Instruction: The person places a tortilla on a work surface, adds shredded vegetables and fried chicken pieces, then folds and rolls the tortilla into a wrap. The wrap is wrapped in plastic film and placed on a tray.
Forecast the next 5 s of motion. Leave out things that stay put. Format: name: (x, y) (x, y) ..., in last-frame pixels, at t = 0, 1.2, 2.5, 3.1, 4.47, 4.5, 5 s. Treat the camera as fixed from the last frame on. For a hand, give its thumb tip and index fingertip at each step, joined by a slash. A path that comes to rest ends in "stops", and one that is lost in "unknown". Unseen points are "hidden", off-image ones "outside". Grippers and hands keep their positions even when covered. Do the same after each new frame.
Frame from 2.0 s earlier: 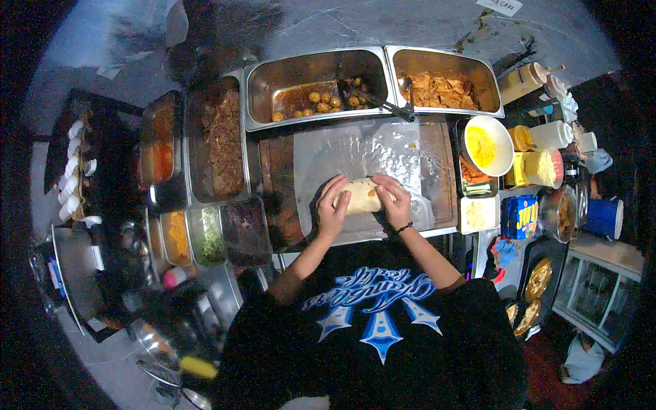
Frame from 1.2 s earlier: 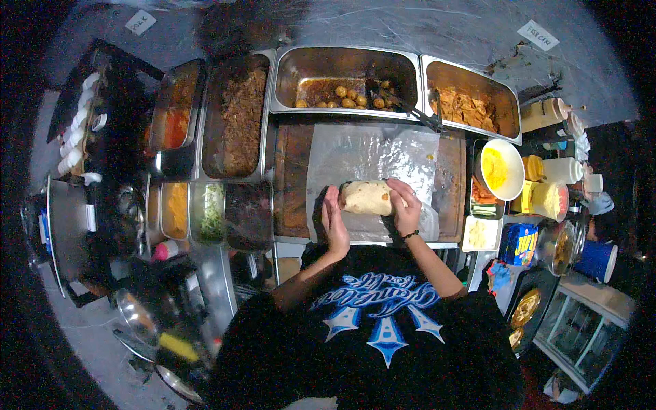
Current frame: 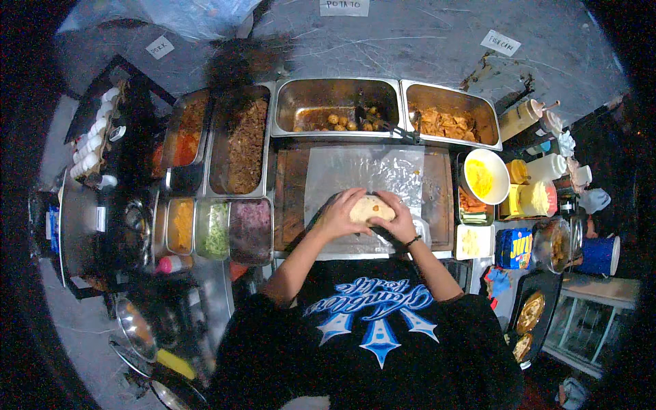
left hand: (368, 228)/(365, 192) (362, 222)/(364, 198) (369, 225)/(364, 199) (359, 224)/(364, 199) (347, 210)/(343, 190) (349, 209)/(345, 190) (320, 210)/(318, 201)
right hand: (373, 216)/(380, 192) (372, 226)/(372, 196) (371, 224)/(374, 197) (383, 225)/(383, 199) (387, 201)/(389, 187) (386, 201)/(386, 190) (419, 214)/(424, 208)

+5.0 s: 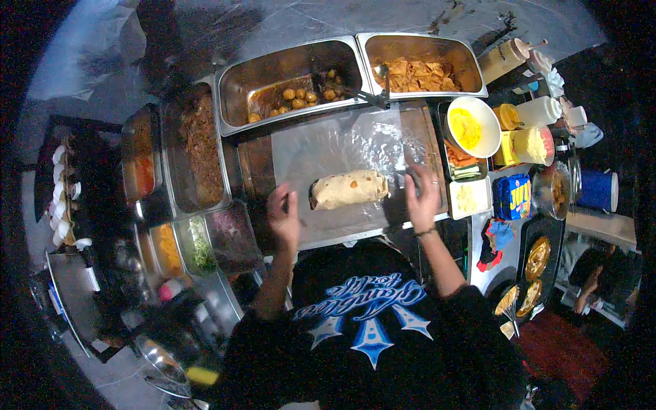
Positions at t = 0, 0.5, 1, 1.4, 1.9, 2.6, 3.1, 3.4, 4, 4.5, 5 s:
left hand: (297, 196)/(291, 187) (291, 206)/(274, 195) (291, 203)/(275, 188) (284, 196)/(266, 185) (295, 209)/(283, 200) (304, 243)/(303, 245) (329, 226)/(327, 229) (319, 230)/(315, 233) (284, 190)/(264, 177) (281, 191)/(262, 181) (282, 146)/(272, 134)
right hand: (403, 179)/(408, 171) (400, 202)/(415, 193) (403, 201)/(411, 196) (382, 216)/(385, 210) (415, 195)/(406, 186) (418, 205)/(420, 207) (387, 217)/(391, 217) (379, 218)/(387, 205) (347, 205)/(332, 176) (385, 167)/(394, 153) (389, 123)/(396, 115)

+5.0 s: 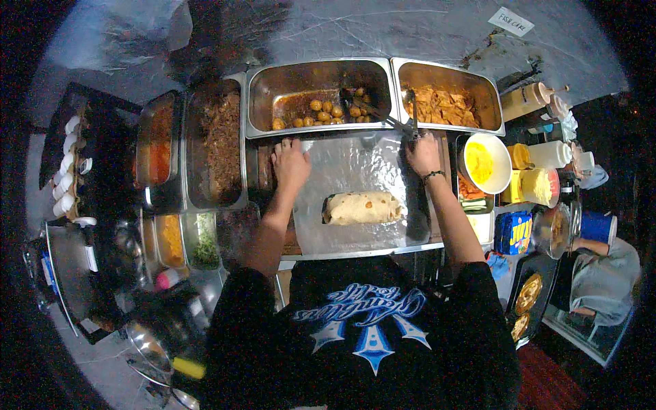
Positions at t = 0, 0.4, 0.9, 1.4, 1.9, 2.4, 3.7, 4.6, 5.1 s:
rolled tortilla wrap: (363, 208) (363, 208) (363, 208) (363, 208) (363, 208) (366, 200) (344, 196) (357, 209) (358, 207)
translucent plastic wrapping sheet: (359, 191) (358, 190) (360, 215) (358, 219) (361, 216) (373, 212) (349, 197) (362, 220) (359, 218)
left hand: (304, 154)/(296, 141) (300, 156)/(298, 152) (294, 212)/(300, 211) (306, 235)/(307, 228) (373, 219)/(384, 170) (371, 211)/(387, 168) (341, 195)/(357, 199) (353, 243)/(358, 231) (358, 171)/(349, 163)
right hand: (407, 147)/(415, 139) (419, 156)/(418, 142) (429, 215)/(425, 206) (424, 230)/(418, 215) (390, 243)/(382, 249) (374, 241)/(373, 249) (374, 232)/(380, 228) (393, 203)/(391, 180) (363, 224)/(353, 191)

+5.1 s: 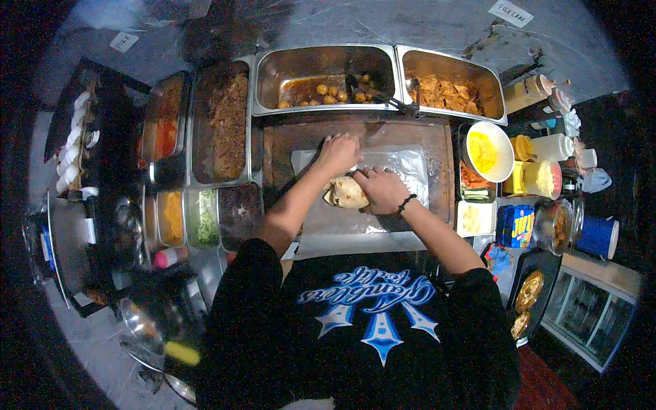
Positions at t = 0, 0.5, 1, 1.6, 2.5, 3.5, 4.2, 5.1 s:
rolled tortilla wrap: (362, 192) (360, 192) (366, 187) (367, 207) (378, 202) (375, 201) (374, 200) (371, 177)
translucent plastic wrapping sheet: (362, 205) (363, 200) (365, 189) (371, 179) (370, 175) (372, 175) (372, 174) (369, 156)
left hand: (362, 157)/(354, 150) (369, 150)/(367, 148) (371, 130)/(371, 128) (377, 124)/(375, 119) (368, 220)/(353, 182) (361, 244)/(363, 213) (355, 224)/(354, 221) (377, 205)/(372, 165)
right hand: (366, 210)/(357, 176) (366, 208)/(356, 176) (373, 203)/(360, 173) (375, 220)/(360, 190) (389, 216)/(395, 180) (405, 224)/(400, 214) (400, 225)/(393, 216) (391, 171)/(391, 167)

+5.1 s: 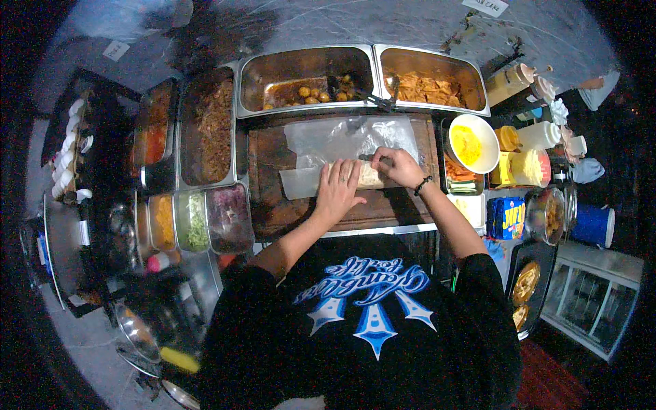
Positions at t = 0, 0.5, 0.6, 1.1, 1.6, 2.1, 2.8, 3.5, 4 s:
rolled tortilla wrap: (356, 174) (356, 170) (357, 169) (356, 161) (355, 158) (356, 157) (357, 178) (342, 178) (365, 174)
left hand: (364, 203)/(356, 163) (351, 185)/(353, 156) (350, 185)/(351, 155) (349, 180)/(350, 148) (348, 177)/(346, 143) (348, 179)/(344, 131) (344, 197)/(350, 153) (313, 206)/(307, 154) (354, 194)/(360, 150)
right hand: (375, 167)/(376, 163) (368, 173)/(361, 150) (370, 169)/(362, 149) (370, 177)/(363, 148) (366, 167)/(360, 142) (368, 168)/(363, 145) (372, 190)/(362, 152) (376, 190)/(362, 147) (382, 188)/(367, 150)

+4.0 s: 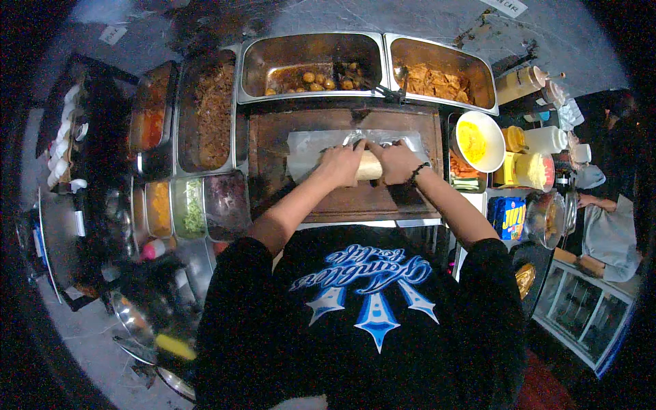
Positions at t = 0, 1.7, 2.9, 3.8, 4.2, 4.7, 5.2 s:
rolled tortilla wrap: (366, 165) (350, 163) (355, 164) (354, 164) (359, 166) (342, 198) (344, 194)
translucent plastic wrapping sheet: (359, 155) (355, 152) (359, 153) (364, 153) (359, 154) (346, 186) (346, 180)
left hand: (354, 185)/(362, 140) (313, 165)/(315, 163) (319, 162)/(316, 160) (310, 166)/(325, 155) (349, 187)/(356, 150) (330, 213)/(336, 182) (348, 206)/(350, 178)
right hand: (382, 180)/(369, 141) (376, 182)/(368, 146) (376, 182)/(372, 146) (380, 181)/(370, 145) (378, 180)/(370, 144) (367, 213)/(356, 177) (365, 204)/(362, 179)

